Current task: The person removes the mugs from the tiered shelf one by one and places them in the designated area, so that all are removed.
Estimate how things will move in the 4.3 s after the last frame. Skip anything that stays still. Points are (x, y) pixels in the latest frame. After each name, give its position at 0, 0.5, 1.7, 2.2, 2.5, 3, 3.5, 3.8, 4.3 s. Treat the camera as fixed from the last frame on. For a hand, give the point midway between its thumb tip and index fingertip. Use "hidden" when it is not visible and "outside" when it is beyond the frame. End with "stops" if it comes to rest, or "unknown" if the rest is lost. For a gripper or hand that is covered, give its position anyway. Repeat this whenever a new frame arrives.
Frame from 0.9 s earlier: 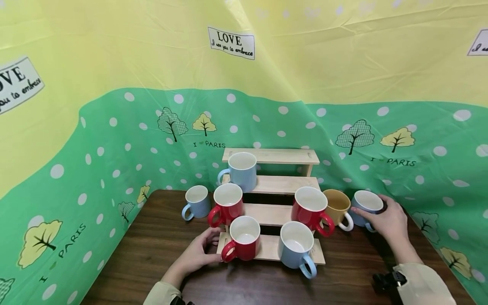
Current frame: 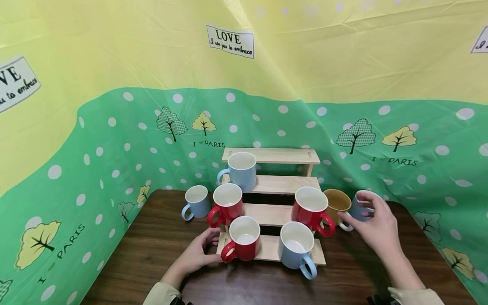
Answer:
left hand: (231, 244) (231, 245) (232, 245) (234, 246) (235, 247) (215, 226) (205, 184) (214, 165) (233, 158)
right hand: (358, 206) (342, 224) (325, 249) stops

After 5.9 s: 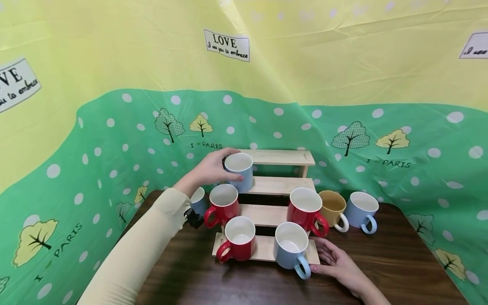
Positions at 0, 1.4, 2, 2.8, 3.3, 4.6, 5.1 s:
light blue mug: (239, 172) (235, 154) (199, 150) (168, 171) (160, 177) (168, 198) (168, 201)
left hand: (249, 165) (244, 149) (208, 144) (174, 163) (165, 171) (175, 192) (173, 195)

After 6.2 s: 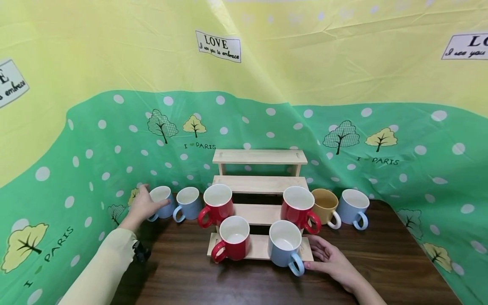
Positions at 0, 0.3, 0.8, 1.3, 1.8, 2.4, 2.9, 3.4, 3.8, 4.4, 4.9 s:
red mug: (219, 203) (219, 203) (219, 203) (219, 203) (219, 203) (219, 203) (219, 204) (218, 203) (218, 203) (216, 201) (210, 199)
left hand: (163, 194) (164, 189) (168, 178) (187, 177) (205, 184) (221, 193) (225, 197) (227, 198) (227, 197) (224, 195) (219, 192)

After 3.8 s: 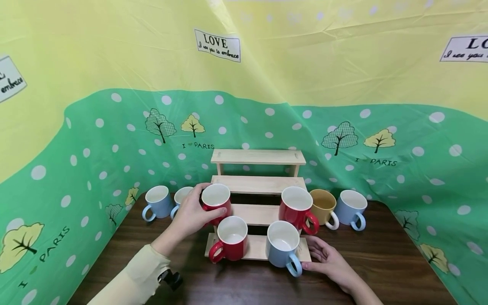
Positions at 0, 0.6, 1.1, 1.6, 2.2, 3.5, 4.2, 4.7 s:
red mug: (217, 203) (215, 201) (208, 199) (199, 199) (182, 202) (177, 222) (178, 225) (177, 227)
left hand: (225, 197) (223, 195) (217, 192) (206, 193) (189, 195) (183, 216) (183, 220) (183, 221)

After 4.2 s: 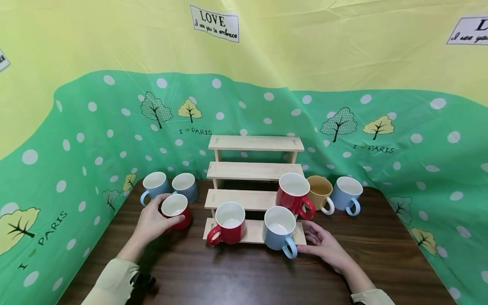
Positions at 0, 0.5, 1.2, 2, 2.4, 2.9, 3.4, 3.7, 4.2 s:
left hand: (182, 207) (182, 208) (183, 208) (182, 197) (196, 203) (209, 212) (214, 223) (215, 224) (216, 228)

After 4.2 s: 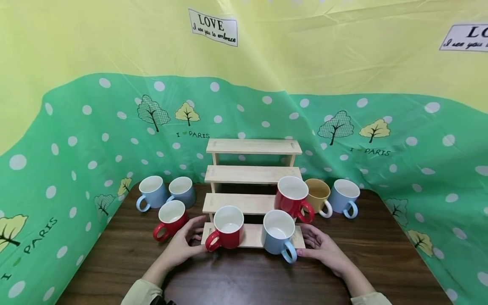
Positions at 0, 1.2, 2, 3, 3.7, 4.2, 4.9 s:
red mug: (291, 197) (291, 197) (291, 197) (292, 197) (292, 197) (300, 195) (315, 196)
right hand: (306, 236) (320, 212) (305, 186) (300, 189) (299, 188) (308, 184) (324, 185)

